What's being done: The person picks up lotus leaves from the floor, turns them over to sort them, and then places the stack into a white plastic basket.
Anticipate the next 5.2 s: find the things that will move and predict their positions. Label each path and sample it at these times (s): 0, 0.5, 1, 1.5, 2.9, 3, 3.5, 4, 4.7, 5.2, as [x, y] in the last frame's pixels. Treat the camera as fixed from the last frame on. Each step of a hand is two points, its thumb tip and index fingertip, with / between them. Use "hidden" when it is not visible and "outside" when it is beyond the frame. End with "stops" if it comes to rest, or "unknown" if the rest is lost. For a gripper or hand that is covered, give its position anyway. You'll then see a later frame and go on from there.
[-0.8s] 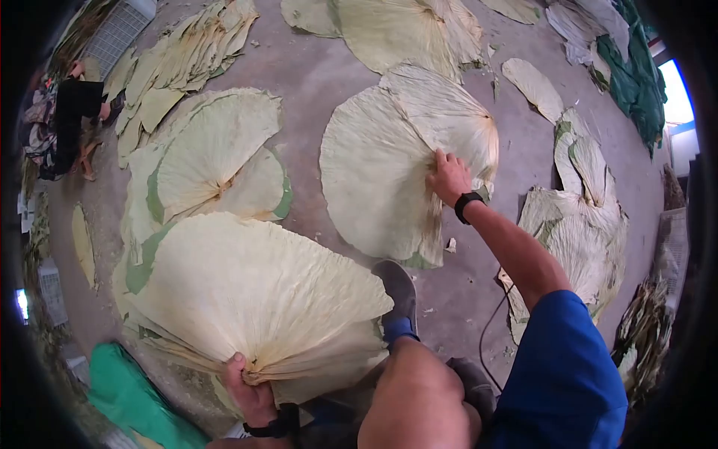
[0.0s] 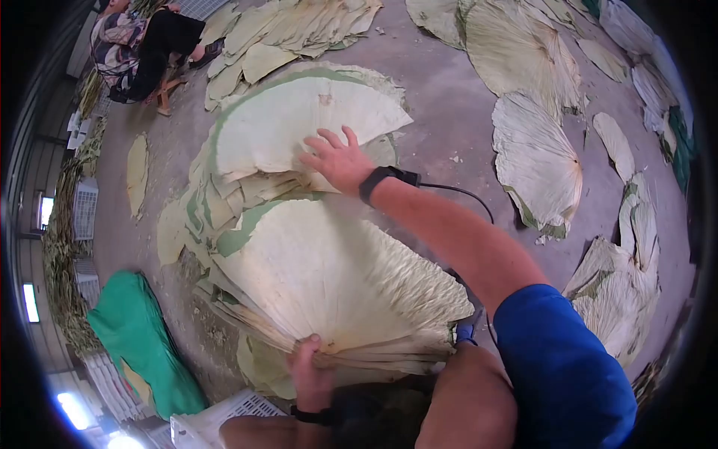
stack of folded lotus leaves: [331, 286] [355, 271] [367, 274] [368, 272] [301, 286] [308, 269] [458, 225] [437, 223] [403, 231] [219, 333]
smooth green-edged lotus leaf: [303, 123] [330, 124] [330, 124] [330, 124] hidden hidden hidden hidden hidden hidden
wrinkled pale lotus leaf: [536, 163] [536, 163] [521, 176] [508, 177] [345, 110] stops
left hand: [319, 345]/[312, 330] [314, 334]/[319, 323] [329, 333]/[330, 316] [329, 333]/[327, 313] [303, 342]/[287, 321] [325, 338]/[312, 316] [448, 302]/[440, 251] [414, 274]/[415, 241] [404, 262]/[400, 248] [284, 404]/[274, 376]
right hand: [323, 167]/[307, 154] [517, 241]/[519, 231] [549, 215]/[566, 202] [544, 192]/[559, 167] [367, 268]/[358, 256] [370, 280]/[358, 266] [474, 276]/[464, 251] [455, 233]/[440, 219] [422, 244]/[419, 243] [373, 448]/[303, 415]

